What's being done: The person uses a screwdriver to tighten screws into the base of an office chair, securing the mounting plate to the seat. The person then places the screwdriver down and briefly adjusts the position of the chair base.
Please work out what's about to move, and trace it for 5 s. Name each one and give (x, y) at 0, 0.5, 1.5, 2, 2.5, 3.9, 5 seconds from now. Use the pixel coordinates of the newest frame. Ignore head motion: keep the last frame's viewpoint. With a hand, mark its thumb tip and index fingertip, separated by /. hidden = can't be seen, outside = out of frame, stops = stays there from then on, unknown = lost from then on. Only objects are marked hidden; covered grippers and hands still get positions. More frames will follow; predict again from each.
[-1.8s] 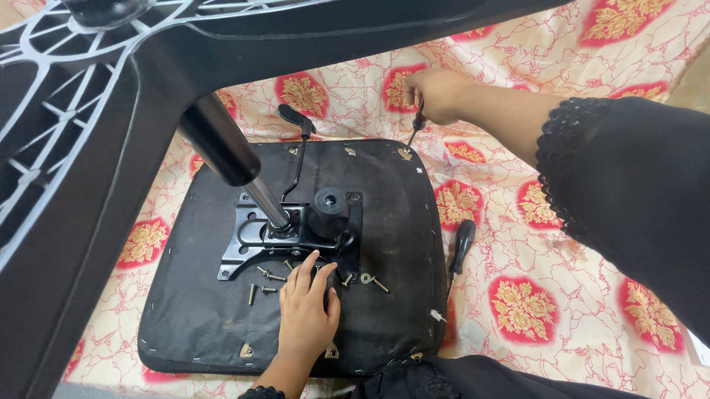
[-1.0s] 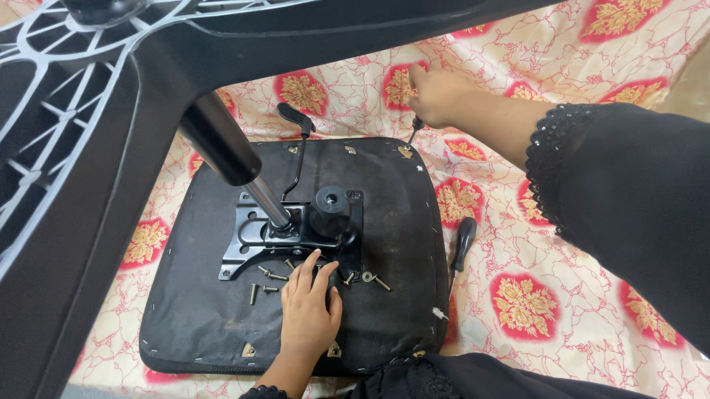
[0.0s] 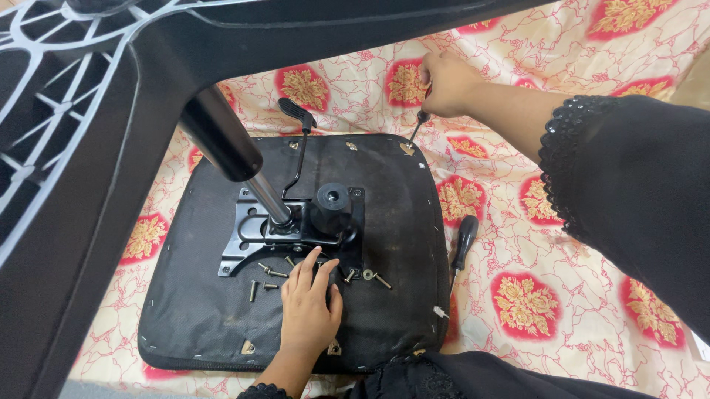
right hand: (427, 104)/(428, 81) (424, 109)/(422, 88) (433, 95)/(426, 79) (426, 89)/(421, 75) (431, 104)/(422, 87) (425, 88)/(427, 75) (413, 102)/(420, 95)

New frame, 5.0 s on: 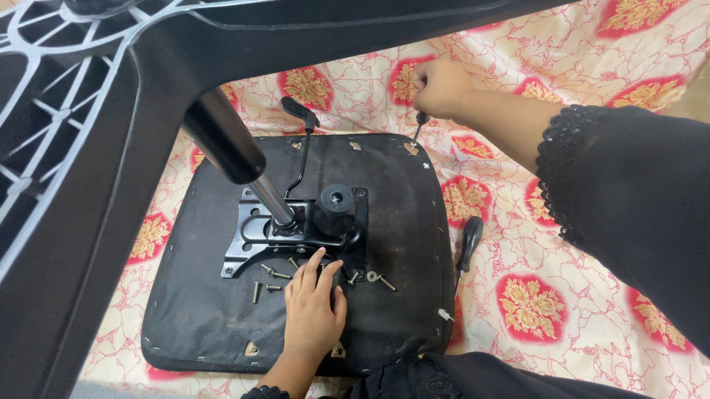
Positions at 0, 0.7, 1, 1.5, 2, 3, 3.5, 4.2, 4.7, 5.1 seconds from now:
right hand: (420, 103)/(426, 95) (435, 106)/(431, 91) (437, 103)/(440, 85) (430, 101)/(434, 87) (437, 108)/(433, 91) (431, 102)/(437, 82) (430, 119)/(424, 89) (427, 116)/(431, 99) (427, 119)/(426, 110) (434, 118)/(427, 110)

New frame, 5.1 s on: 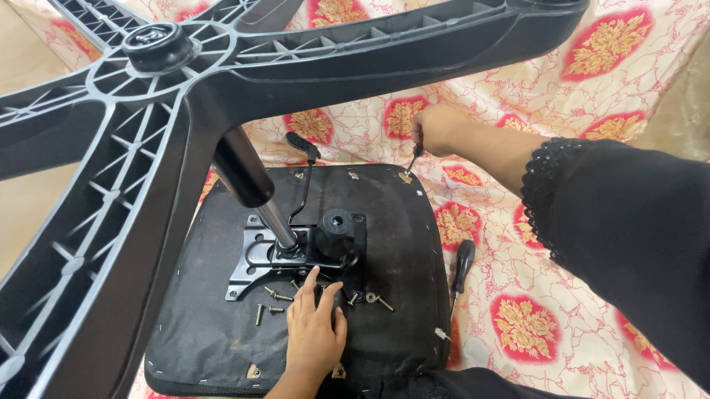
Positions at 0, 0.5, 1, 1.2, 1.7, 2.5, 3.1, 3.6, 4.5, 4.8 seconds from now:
red and black screwdriver: (418, 146) (419, 149) (421, 148) (422, 146) (426, 144) (420, 142) (440, 187) (436, 277) stops
right hand: (428, 144)/(421, 137) (421, 142)/(420, 122) (417, 138)/(419, 116) (419, 134)/(418, 121) (427, 139)/(425, 111) (425, 136)/(418, 120) (445, 200)/(438, 199) (427, 330)/(419, 329) (422, 336)/(403, 324) (419, 334)/(403, 324)

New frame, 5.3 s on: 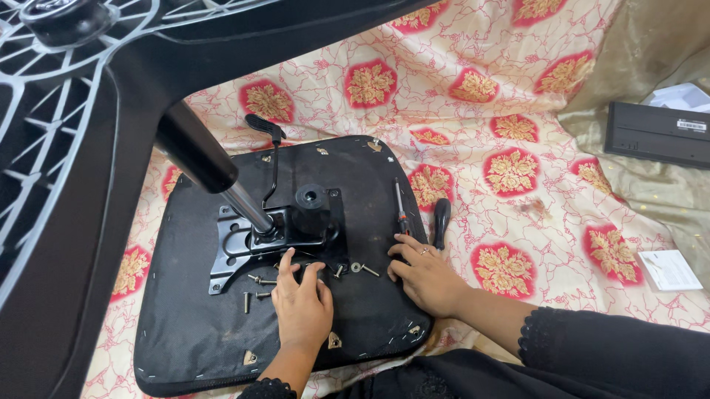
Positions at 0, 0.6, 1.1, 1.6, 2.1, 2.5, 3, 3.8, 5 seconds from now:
red and black screwdriver: (403, 219) (403, 219) (403, 219) (402, 213) (411, 141) (393, 97) (387, 99) (384, 110) (378, 106)
right hand: (405, 282)/(394, 277) (406, 277)/(399, 272) (408, 277)/(401, 274) (406, 276)/(405, 263) (431, 134)/(434, 121) (405, 75)/(407, 61) (397, 82)/(392, 66) (382, 94)/(382, 73) (380, 100)/(378, 84)

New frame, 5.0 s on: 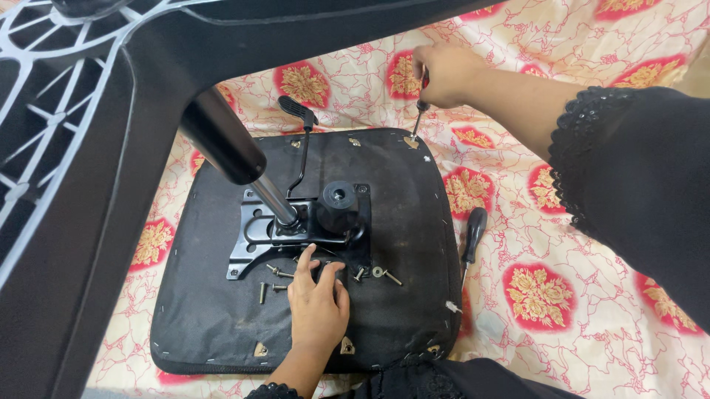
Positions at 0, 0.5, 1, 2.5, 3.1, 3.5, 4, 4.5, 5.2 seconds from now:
right hand: (424, 91)/(425, 73) (422, 89)/(426, 69) (416, 90)/(425, 75) (417, 85)/(419, 66) (429, 87)/(424, 71) (434, 87)/(423, 77) (428, 89)/(419, 77) (421, 93)/(414, 87) (437, 88)/(433, 90)

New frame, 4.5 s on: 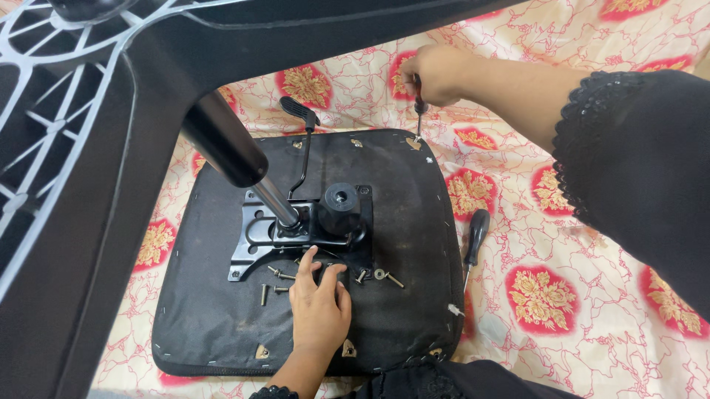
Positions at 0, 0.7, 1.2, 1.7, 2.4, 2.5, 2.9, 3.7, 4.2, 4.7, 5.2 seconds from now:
red and black screwdriver: (419, 103) (428, 106) (427, 107) (418, 178) (411, 230) (411, 230) (411, 230) (396, 258) (403, 267) (417, 286) (428, 299)
silver screw: (417, 137) (415, 137) (400, 241) stops
left hand: (340, 288)/(343, 270) (340, 287)/(343, 269) (340, 288)/(342, 270) (340, 286)/(343, 268) (341, 283)/(344, 266) (342, 284)/(344, 266) (341, 285)/(344, 267) (335, 287)/(342, 277) (335, 298)/(337, 282) (334, 298)/(336, 283) (333, 300)/(334, 287)
right hand: (424, 95)/(417, 89) (440, 90)/(436, 92) (450, 93)/(445, 92) (440, 191)/(449, 180) (411, 179)/(416, 160) (412, 169)/(412, 147) (406, 188)/(396, 185) (391, 297)/(389, 255) (406, 301)/(396, 273) (423, 319)/(414, 304) (445, 347)/(420, 292)

